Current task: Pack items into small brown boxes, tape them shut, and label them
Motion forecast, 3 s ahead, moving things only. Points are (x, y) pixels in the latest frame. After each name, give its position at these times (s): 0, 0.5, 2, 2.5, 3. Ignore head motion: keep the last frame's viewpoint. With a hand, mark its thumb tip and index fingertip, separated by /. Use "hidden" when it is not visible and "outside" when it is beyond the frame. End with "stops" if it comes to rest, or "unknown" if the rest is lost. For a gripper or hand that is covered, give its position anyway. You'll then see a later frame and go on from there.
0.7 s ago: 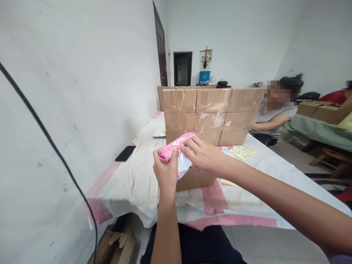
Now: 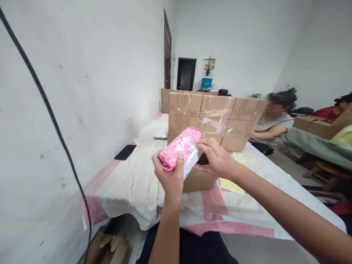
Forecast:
small brown cardboard box: (199, 180) (199, 180) (196, 173) stops
pink and white soft pouch: (181, 150) (182, 152) (188, 147) (186, 147) (191, 151)
left hand: (180, 153)/(166, 151) (181, 153)/(168, 151) (182, 164)/(183, 157) unknown
right hand: (194, 162)/(194, 146) (194, 163)/(191, 154) (199, 156)/(196, 142) (198, 155)/(196, 141) (201, 160)/(199, 147)

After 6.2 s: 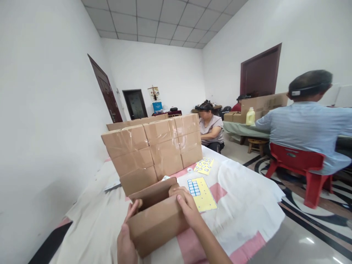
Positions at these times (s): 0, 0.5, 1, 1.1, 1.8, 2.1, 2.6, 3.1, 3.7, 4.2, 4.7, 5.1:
small brown cardboard box: (157, 218) (161, 219) (166, 216) (167, 214) (160, 214) (145, 220) (145, 216) (142, 217) stops
left hand: (126, 220)/(137, 205) (134, 214)/(128, 202) (163, 210)/(159, 204) (165, 210)/(160, 203) (163, 208)/(152, 201) (149, 212)/(137, 207) stops
right hand: (178, 195)/(173, 193) (181, 200)/(177, 184) (181, 198)/(176, 196) (181, 199)/(176, 197) (203, 191)/(199, 191) (208, 186)/(206, 188) (175, 185)/(174, 177) (166, 171)/(169, 174) (172, 180)/(173, 179) (175, 181)/(176, 183) stops

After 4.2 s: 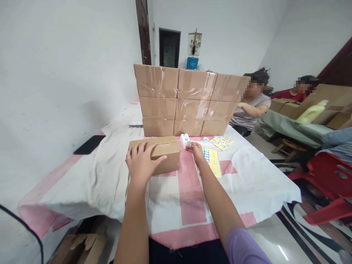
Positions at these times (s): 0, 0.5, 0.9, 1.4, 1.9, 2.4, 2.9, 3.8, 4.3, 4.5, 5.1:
right hand: (190, 142)/(191, 145) (190, 143)/(190, 147) (191, 144)/(190, 146) (194, 147)/(192, 147) (193, 147)/(191, 139) (190, 148)/(190, 139) (190, 149)/(191, 140) stops

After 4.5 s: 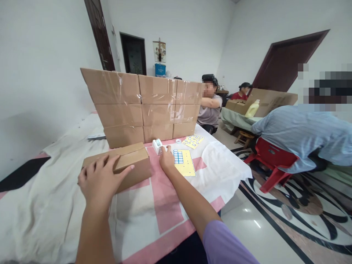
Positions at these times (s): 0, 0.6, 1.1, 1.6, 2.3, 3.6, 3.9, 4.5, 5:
small brown cardboard box: (122, 167) (121, 167) (122, 167) (122, 167) (122, 167) (122, 166) (121, 167) (108, 172) (118, 168)
left hand: (130, 163)/(118, 157) (129, 164)/(118, 157) (129, 165)/(118, 157) (130, 165)/(119, 157) (130, 165)/(119, 156) (130, 164)/(124, 156) (132, 162)/(126, 155) (115, 163)/(117, 167) (61, 168)/(68, 172)
right hand: (163, 155)/(161, 148) (164, 154)/(161, 147) (165, 153)/(163, 145) (165, 148)/(167, 144) (162, 150)/(164, 147) (162, 149)/(164, 143) (148, 153)/(150, 145) (125, 167)/(125, 155) (115, 152)/(113, 141)

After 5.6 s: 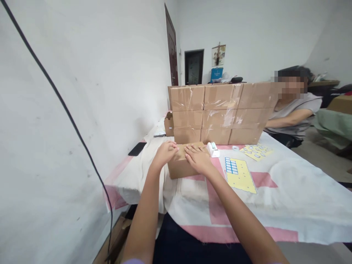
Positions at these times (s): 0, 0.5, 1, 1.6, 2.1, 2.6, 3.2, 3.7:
yellow sheet of blue-bordered labels: (239, 174) (239, 174) (239, 174) (239, 174) (239, 174) (241, 173) (237, 179) (229, 192)
right hand: (186, 154)/(184, 149) (187, 155)/(184, 149) (187, 154)/(184, 150) (192, 157)/(189, 148) (239, 170)/(249, 168) (245, 166)/(243, 168) (238, 172)/(236, 168) (235, 173)/(234, 172)

